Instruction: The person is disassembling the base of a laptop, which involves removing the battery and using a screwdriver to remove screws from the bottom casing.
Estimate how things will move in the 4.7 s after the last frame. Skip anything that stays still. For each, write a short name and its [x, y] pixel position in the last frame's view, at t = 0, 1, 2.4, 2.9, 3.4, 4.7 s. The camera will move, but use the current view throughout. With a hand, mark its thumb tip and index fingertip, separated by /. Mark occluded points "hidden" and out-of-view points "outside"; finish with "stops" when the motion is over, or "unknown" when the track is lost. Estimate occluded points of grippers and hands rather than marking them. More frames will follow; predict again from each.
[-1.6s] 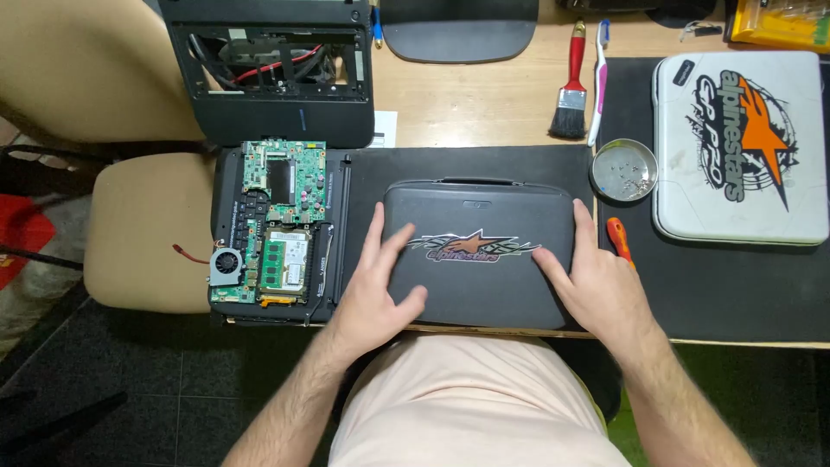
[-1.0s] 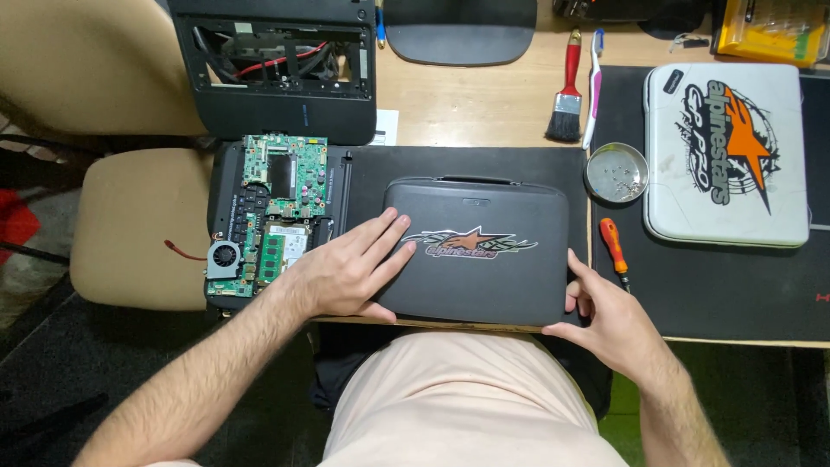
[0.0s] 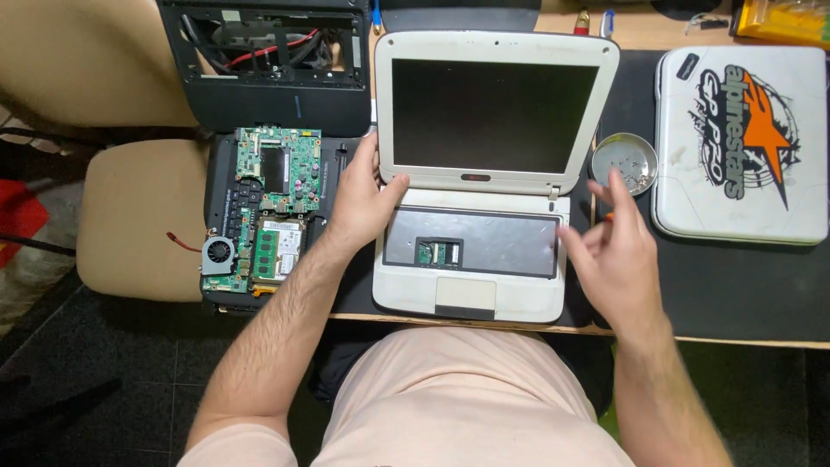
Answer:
small dark gray laptop: [477, 208] [479, 202] [468, 210] [476, 214] [480, 254] [477, 265]
orange-handled screwdriver: [610, 218] hidden [599, 235] [588, 237] [629, 235] [636, 271]
left hand: [407, 176]/[388, 128] [386, 115]/[393, 87] [395, 241]/[379, 194] [399, 217]/[377, 159] [389, 200]/[404, 188] [418, 335]/[420, 282]
right hand: [568, 230]/[618, 172] [591, 143]/[592, 116] [617, 251]/[609, 241] [573, 226]/[586, 243] [612, 210]/[603, 230] [598, 268]/[621, 280]

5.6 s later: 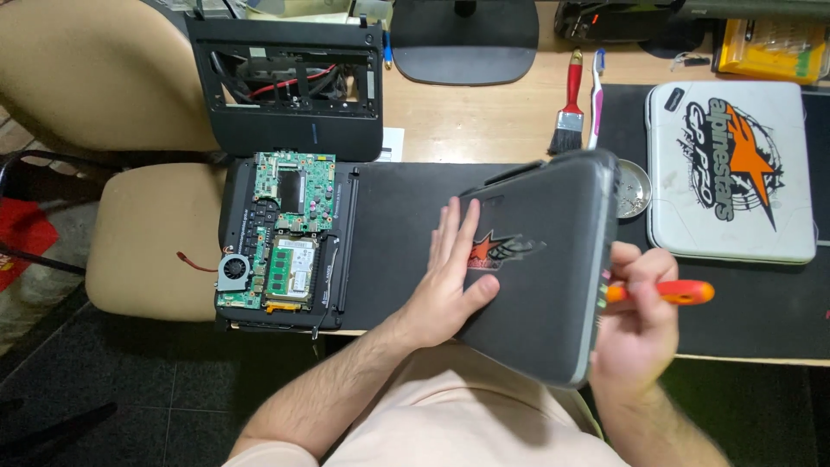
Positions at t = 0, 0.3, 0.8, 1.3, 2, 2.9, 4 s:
small dark gray laptop: [534, 266] [450, 245] [464, 258] [482, 273] stops
orange-handled screwdriver: [655, 293] [543, 290] [592, 254] [621, 280] [618, 279] [637, 272] [619, 248]
long black laptop battery: hidden [467, 177] [463, 204] [479, 223] stops
left hand: [494, 281]/[475, 203] [384, 228]/[449, 201] [384, 247]/[376, 215] [395, 264]/[383, 220] [399, 269]/[399, 225] [427, 271]/[427, 225] [512, 304]/[505, 251]
right hand: [642, 286]/[635, 295] [512, 278]/[528, 299] [565, 245]/[570, 262] [596, 268]/[599, 286] [593, 265]/[592, 284] [625, 257]/[615, 273] [604, 233]/[590, 245]

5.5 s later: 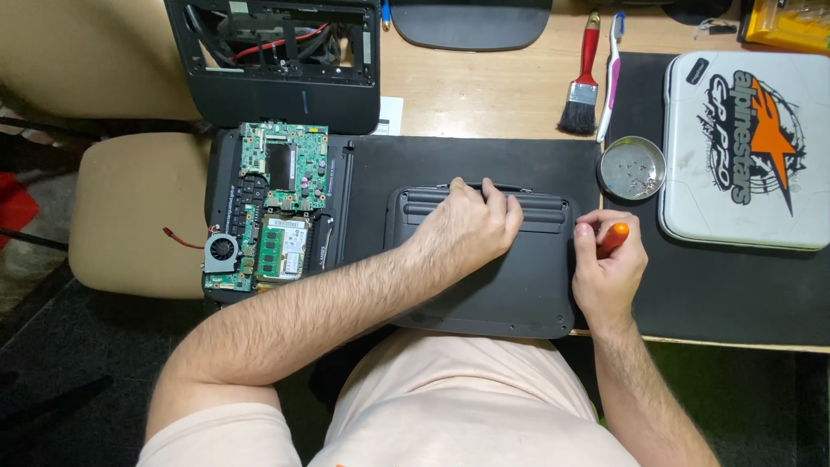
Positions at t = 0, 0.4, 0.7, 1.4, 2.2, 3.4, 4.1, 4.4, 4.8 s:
orange-handled screwdriver: [612, 239] [611, 238] [611, 238] [612, 238] [611, 238] [589, 243] [629, 226] [576, 208] [510, 112]
long black laptop battery: [484, 211] [484, 212] [483, 212] [484, 211] [484, 212] [487, 205] [497, 204] [488, 185] [489, 82]
left hand: [487, 221]/[511, 200] [485, 218]/[494, 204] [484, 219]/[493, 207] [487, 219]/[490, 211] [493, 223]/[497, 211] [497, 216]/[507, 196] [464, 199]/[475, 173] [466, 200]/[467, 157] [475, 104]/[470, 64]
right hand: [588, 221]/[597, 244] [584, 221]/[596, 245] [582, 221]/[595, 243] [582, 221]/[596, 245] [579, 221]/[595, 243] [534, 236]/[577, 250] [564, 213]/[610, 240] [529, 201]/[572, 204] [516, 103]/[522, 97]

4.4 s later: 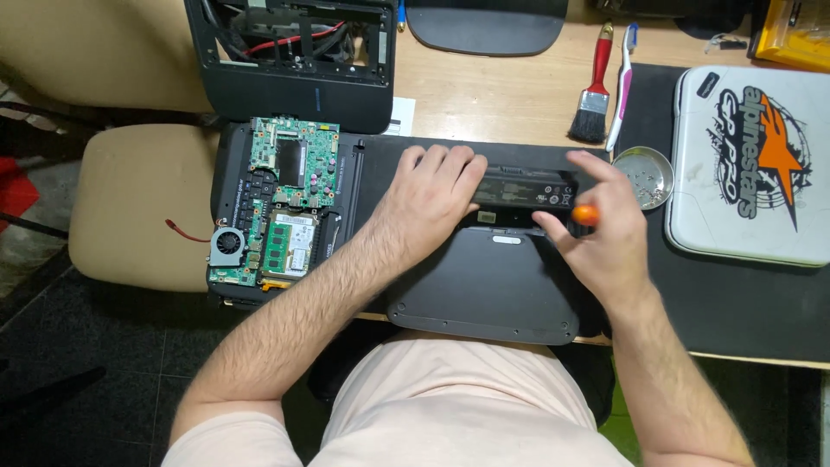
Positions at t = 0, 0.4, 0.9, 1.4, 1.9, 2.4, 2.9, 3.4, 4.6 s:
orange-handled screwdriver: [586, 215] [523, 117] [503, 101] [506, 95] [506, 47] [554, 163] [599, 266] [605, 262] [560, 186]
long black laptop battery: [501, 189] [504, 88] [506, 32] [501, 28] outside outside stops
left hand: [476, 204]/[480, 161] [487, 109]/[485, 68] [470, 45]/[488, 9] [481, 102]/[484, 46] [491, 61]/[472, 7] [481, 195]/[483, 138] [462, 292]/[452, 242] [450, 281]/[447, 245] [451, 272]/[444, 233]
right hand: [539, 207]/[583, 212] [529, 109]/[535, 103] [504, 116]/[517, 78] [499, 112]/[520, 96] [498, 57]/[520, 10] [529, 170]/[530, 151] [571, 252]/[589, 269] [571, 247]/[592, 267] [531, 193]/[577, 152]

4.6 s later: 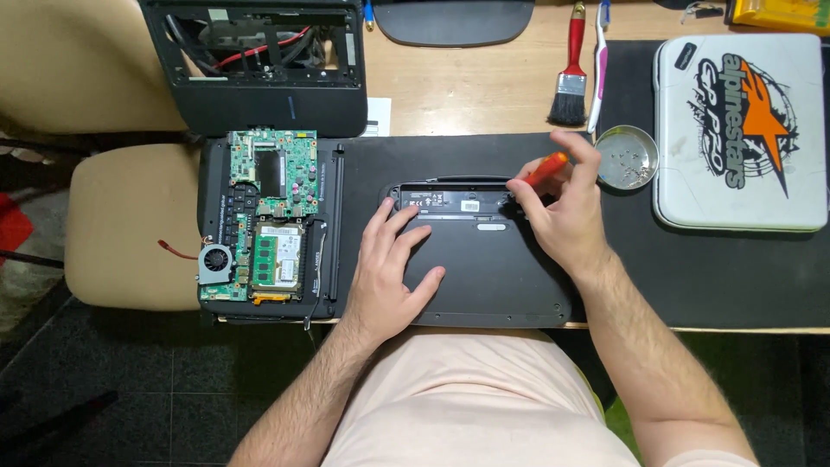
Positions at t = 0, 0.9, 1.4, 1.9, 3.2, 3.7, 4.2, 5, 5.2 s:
orange-handled screwdriver: [542, 173] [534, 181] [522, 186] [518, 192] [519, 195] [513, 192] [516, 188] [545, 176] [640, 163]
right hand: [514, 182]/[556, 137] [511, 187]/[538, 155] [531, 182]/[527, 144] [539, 177]/[504, 169] [510, 199]/[517, 178] [514, 188]/[511, 179] [536, 173]/[502, 169] [536, 173]/[539, 154] [613, 144]/[649, 140]

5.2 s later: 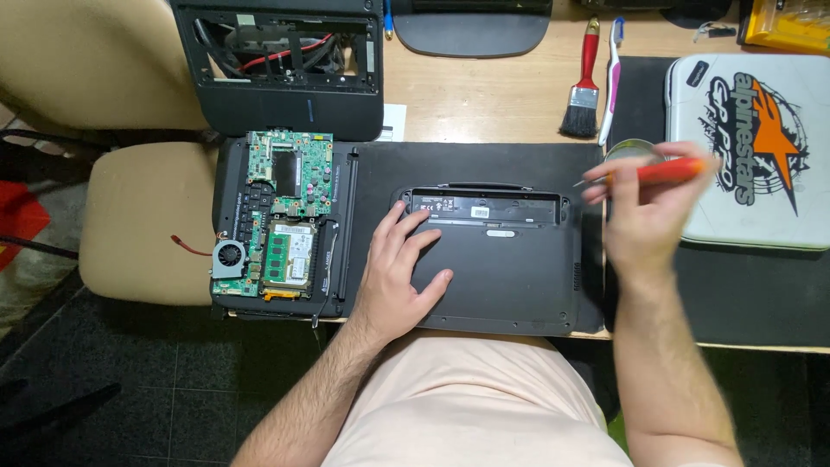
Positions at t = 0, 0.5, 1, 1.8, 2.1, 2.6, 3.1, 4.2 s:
orange-handled screwdriver: [651, 174] [707, 155] [688, 169] [449, 166] [439, 172] [436, 175] [423, 190] [433, 185]
left hand: [446, 269]/[438, 235] [446, 269]/[438, 235] [447, 270]/[438, 234] [440, 267]/[419, 236] stops
right hand: [624, 155]/[660, 152] [683, 144]/[678, 150] [662, 158]/[651, 157] [436, 180]/[450, 150] [427, 186]/[437, 159] [428, 191]/[433, 162] [423, 176]/[403, 172] [417, 194]/[427, 171]

